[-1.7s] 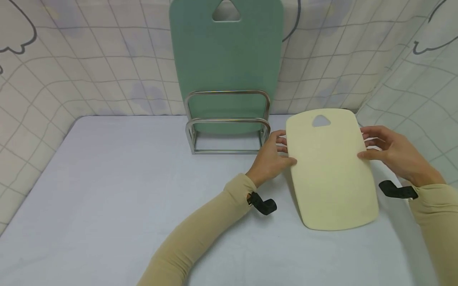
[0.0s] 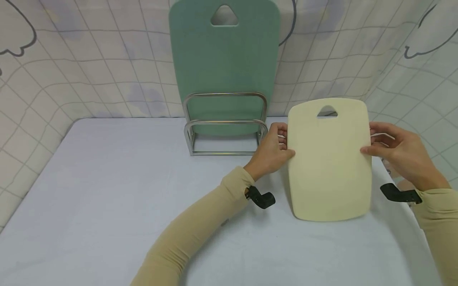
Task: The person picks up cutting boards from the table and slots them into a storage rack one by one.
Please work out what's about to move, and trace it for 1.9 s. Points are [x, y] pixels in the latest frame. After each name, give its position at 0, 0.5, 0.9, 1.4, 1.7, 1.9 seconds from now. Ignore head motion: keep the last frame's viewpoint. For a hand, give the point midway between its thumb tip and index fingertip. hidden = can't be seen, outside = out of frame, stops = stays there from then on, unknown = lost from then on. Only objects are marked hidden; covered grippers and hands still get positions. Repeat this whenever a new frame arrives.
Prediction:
small cream cutting board: [330, 160] [329, 153] [332, 144] [334, 136] [334, 130] [334, 127]
left hand: [288, 141] [287, 133] [290, 127] [291, 120] [290, 115] [289, 113]
right hand: [358, 139] [360, 134] [364, 129] [370, 122] [371, 119] [370, 117]

